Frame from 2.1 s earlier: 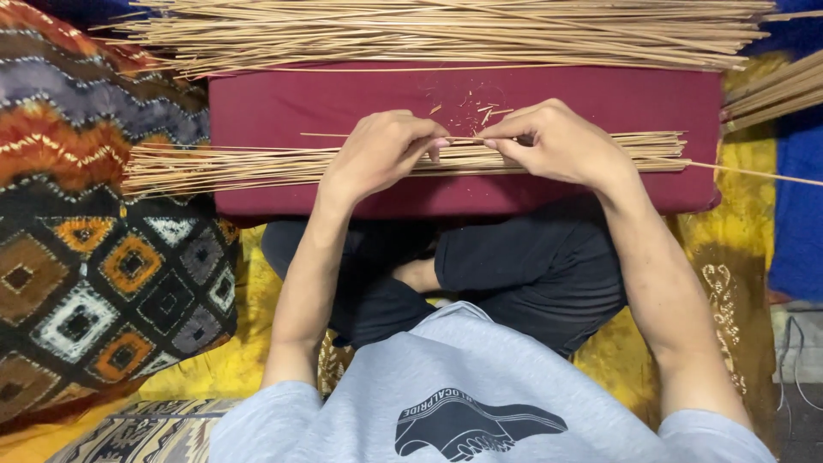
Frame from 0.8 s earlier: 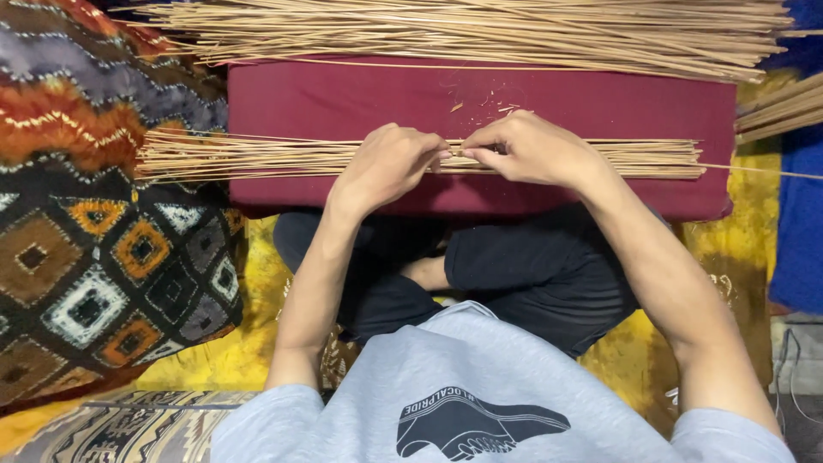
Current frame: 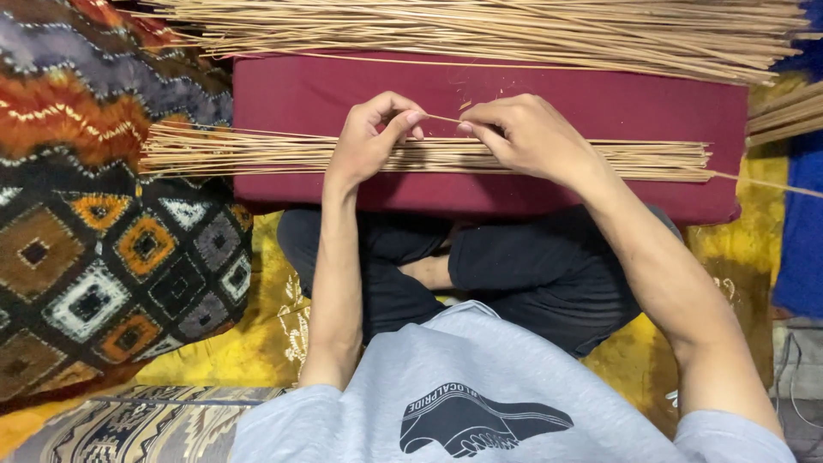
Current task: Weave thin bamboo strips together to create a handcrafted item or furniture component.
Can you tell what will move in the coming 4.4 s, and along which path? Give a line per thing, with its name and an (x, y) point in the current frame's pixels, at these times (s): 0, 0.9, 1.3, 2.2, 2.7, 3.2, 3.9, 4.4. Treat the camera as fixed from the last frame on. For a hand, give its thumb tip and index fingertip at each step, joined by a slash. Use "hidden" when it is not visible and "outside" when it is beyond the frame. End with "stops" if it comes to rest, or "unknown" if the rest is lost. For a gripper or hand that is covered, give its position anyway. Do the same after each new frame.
single thin bamboo strip: (630, 154) (615, 149) (598, 146) (547, 136) (527, 142) (530, 129) stops
left hand: (419, 115)/(424, 114) (334, 125)/(331, 114) (398, 131)/(398, 126) (421, 136)/(426, 129) (430, 132)/(435, 125) (412, 125)/(419, 121) (431, 118)/(435, 115) (439, 142)/(447, 146)
right hand: (467, 124)/(463, 135) (492, 138)/(481, 139) (496, 139)/(488, 142) (499, 138)/(493, 140) (495, 141)/(488, 147) (500, 131)/(486, 140) (500, 127)/(487, 134) (505, 122)/(490, 129)

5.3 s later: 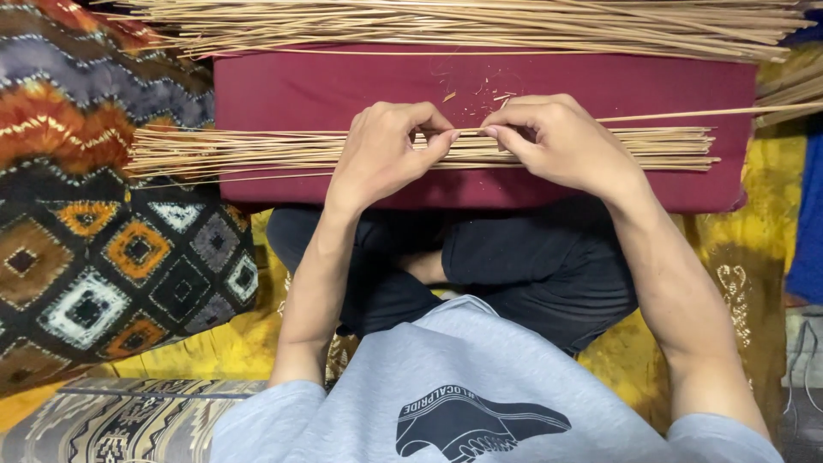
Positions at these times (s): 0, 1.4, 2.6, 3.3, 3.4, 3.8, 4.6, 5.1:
single thin bamboo strip: (502, 127) (508, 110) (519, 104) (528, 94) (525, 101) (519, 109) (514, 100) (511, 100)
left hand: (453, 135)/(450, 137) (450, 127)/(434, 125) (474, 105)/(470, 110) (460, 100)/(462, 99) (465, 109)/(469, 111) (472, 117)/(474, 112) (461, 113)/(461, 120) (462, 108)/(468, 110)
right hand: (489, 130)/(478, 137) (511, 117)/(498, 114) (513, 111)/(498, 95) (531, 96)/(519, 93) (518, 102)/(511, 100) (498, 114)/(485, 108) (513, 110)/(495, 97) (516, 109)/(499, 96)

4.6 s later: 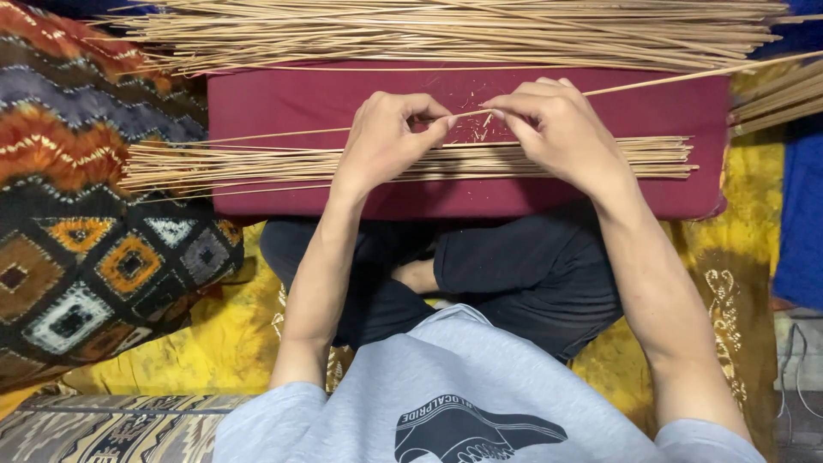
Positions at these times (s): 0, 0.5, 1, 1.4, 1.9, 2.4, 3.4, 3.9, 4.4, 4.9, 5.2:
single thin bamboo strip: (502, 108) (499, 108) (495, 108) (495, 107) (493, 107) (481, 115) (414, 141) (354, 137) (272, 146) (200, 146) (164, 149)
left hand: (450, 121)/(451, 128) (451, 116)/(457, 118) (453, 119)/(439, 132) (441, 117)/(452, 122) (437, 115)/(455, 110) (466, 120)/(464, 116) (440, 145)/(454, 142) (430, 133)/(439, 127) (459, 142)/(467, 140) stops
right hand: (501, 117)/(483, 106) (504, 117)/(488, 104) (500, 117)/(483, 106) (503, 114)/(487, 104) (501, 114)/(487, 102) (487, 120)/(479, 111) (505, 126)/(489, 124) (516, 122)/(501, 116) (481, 142)/(463, 140) (486, 131)/(475, 137) (481, 135)/(471, 138)

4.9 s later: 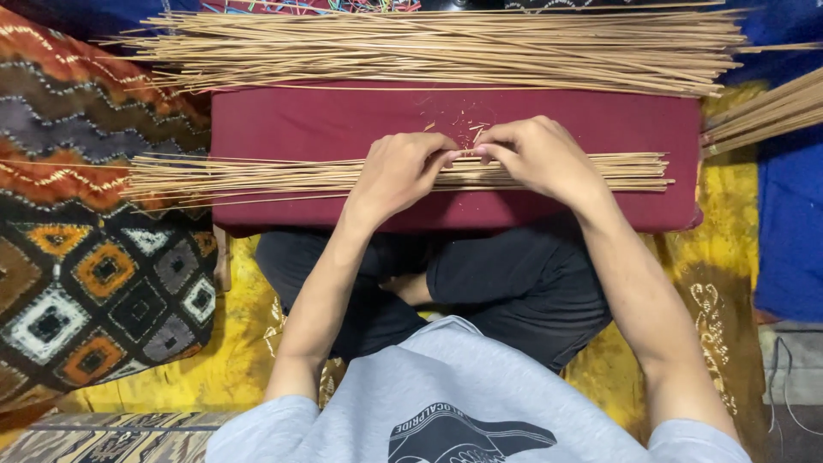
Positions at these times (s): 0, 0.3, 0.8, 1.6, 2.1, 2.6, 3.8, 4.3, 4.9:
single thin bamboo strip: (212, 161) (179, 163) (157, 167) (166, 160) (184, 163) (217, 161) (382, 126) (389, 138) (389, 141)
left hand: (447, 153)/(455, 153) (453, 156)/(459, 157) (458, 156)/(466, 155) (446, 139)/(456, 138) (459, 141)/(457, 143) (453, 139)/(459, 138) (446, 164)/(434, 172) (431, 170)/(427, 169) (433, 179)/(422, 179)
right hand: (481, 150)/(470, 155) (476, 153)/(467, 157) (468, 148)/(459, 155) (509, 103)/(517, 132) (492, 124)/(495, 118) (504, 145)/(479, 128) (488, 137)/(481, 134) (462, 163)/(461, 176) (474, 146)/(479, 152)

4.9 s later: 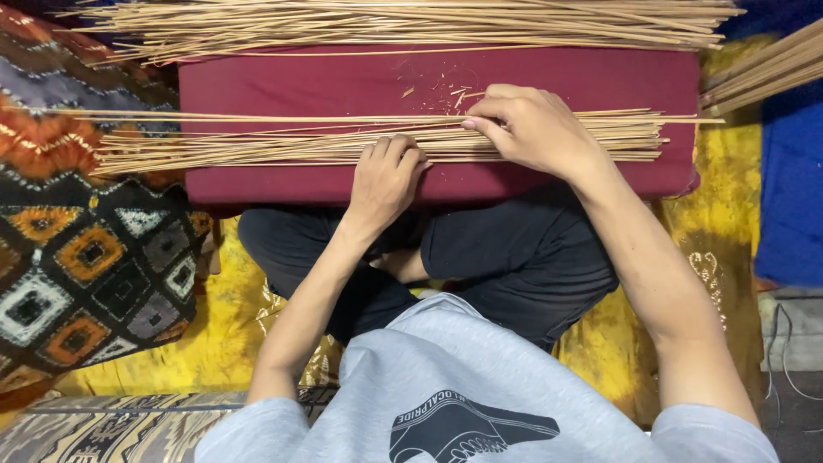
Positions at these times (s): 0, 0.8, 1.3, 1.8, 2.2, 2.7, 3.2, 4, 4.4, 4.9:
left hand: (428, 158)/(416, 159) (422, 161)/(418, 157) (422, 162)/(421, 161) (417, 156)/(413, 151) (413, 150)/(417, 150) (408, 152)/(417, 150) (413, 147)/(418, 135) (412, 148)/(409, 146) (409, 140)/(405, 145) (410, 145)/(412, 144)
right hand: (469, 121)/(475, 127) (466, 122)/(466, 130) (458, 119)/(460, 126) (461, 131)/(458, 139) (457, 142)/(461, 151) (461, 141)/(462, 150) (457, 142)/(453, 146) (455, 136)/(460, 152) (463, 122)/(475, 130) (448, 129)/(467, 134)

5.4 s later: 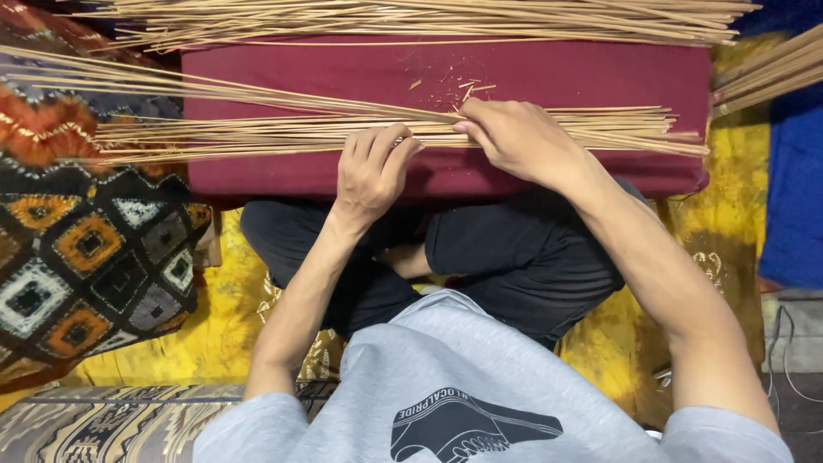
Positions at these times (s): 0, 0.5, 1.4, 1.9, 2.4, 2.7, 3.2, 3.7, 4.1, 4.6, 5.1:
right hand: (463, 126)/(471, 132) (470, 115)/(478, 120) (472, 117)/(470, 115) (462, 114)/(477, 123) (454, 129)/(473, 142) (462, 120)/(479, 127) (456, 128)/(471, 133) (463, 123)/(478, 129) (463, 129)/(478, 136) (462, 137)/(478, 143) (464, 133)/(475, 132)

